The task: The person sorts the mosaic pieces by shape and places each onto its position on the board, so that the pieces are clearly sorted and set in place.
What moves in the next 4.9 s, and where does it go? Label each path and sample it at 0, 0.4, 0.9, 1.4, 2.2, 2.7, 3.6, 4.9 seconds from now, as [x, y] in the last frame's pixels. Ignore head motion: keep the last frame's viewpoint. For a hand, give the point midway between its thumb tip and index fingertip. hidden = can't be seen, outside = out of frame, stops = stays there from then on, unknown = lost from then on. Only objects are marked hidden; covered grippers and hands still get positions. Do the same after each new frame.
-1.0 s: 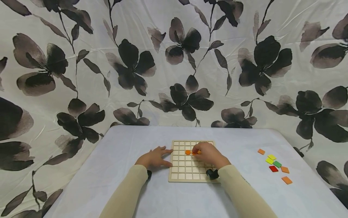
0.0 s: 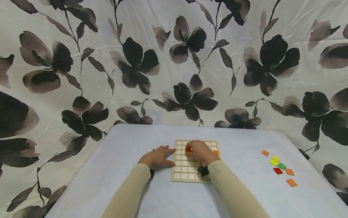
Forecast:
right hand: [181, 152] [179, 151] [178, 151] [178, 151] [183, 150] [192, 151] [218, 155] [255, 163]

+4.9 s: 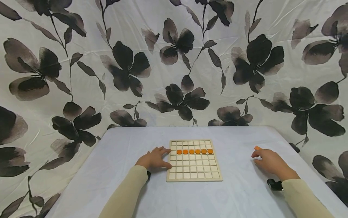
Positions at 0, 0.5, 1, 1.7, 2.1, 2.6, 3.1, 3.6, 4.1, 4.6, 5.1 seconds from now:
red square tile: [269, 165] [269, 165] [269, 165] [270, 163] [263, 163] [248, 158] [233, 155] [222, 154] [215, 156] [212, 157] [211, 157]
right hand: [247, 159] [259, 161] [263, 165] [263, 165] [257, 163] [240, 159] [226, 156] [215, 155] [209, 156] [206, 157] [205, 157]

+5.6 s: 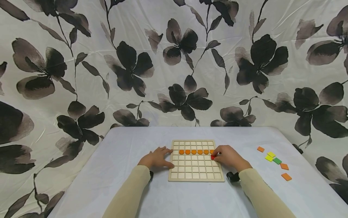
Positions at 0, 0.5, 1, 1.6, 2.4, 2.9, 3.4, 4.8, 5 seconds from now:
yellow square tile: [269, 158] [269, 158] [269, 158] [269, 158] [269, 158] [269, 158] [269, 158] [256, 156] [251, 155]
right hand: [208, 157] [210, 156] [221, 155] [238, 154] [254, 154] [259, 157] [262, 158] [247, 156] [243, 155]

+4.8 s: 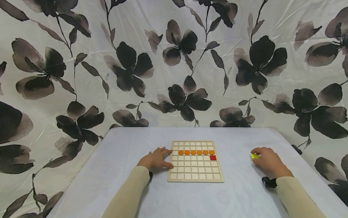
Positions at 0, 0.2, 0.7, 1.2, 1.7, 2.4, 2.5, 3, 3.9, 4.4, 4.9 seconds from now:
yellow square tile: [255, 156] [250, 156] [236, 154] [224, 155] [215, 155] [207, 157] stops
right hand: [247, 156] [242, 155] [229, 156] [218, 155] [209, 155] [202, 156] [202, 157] [201, 157] [201, 157] [206, 155] [220, 153]

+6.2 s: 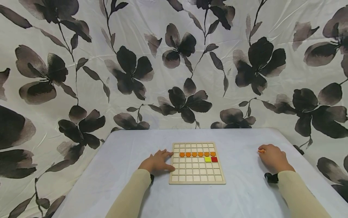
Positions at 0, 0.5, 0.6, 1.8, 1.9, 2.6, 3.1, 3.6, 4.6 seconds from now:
yellow square tile: [271, 155] [271, 155] [271, 155] [269, 156] [269, 156] [260, 157] [248, 156] [236, 155] [212, 155]
right hand: [253, 151] [260, 154] [260, 155] [263, 157] [262, 157] [253, 156] [241, 156] [228, 156] [205, 155]

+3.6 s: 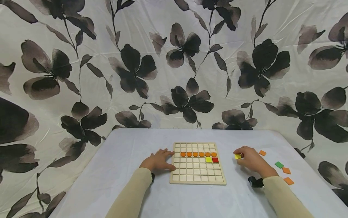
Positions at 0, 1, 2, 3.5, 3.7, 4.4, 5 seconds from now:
yellow square tile: [238, 156] [214, 155] [203, 159] stops
right hand: [230, 157] [207, 155] [198, 158] [207, 157] [212, 157] [231, 158] [245, 158]

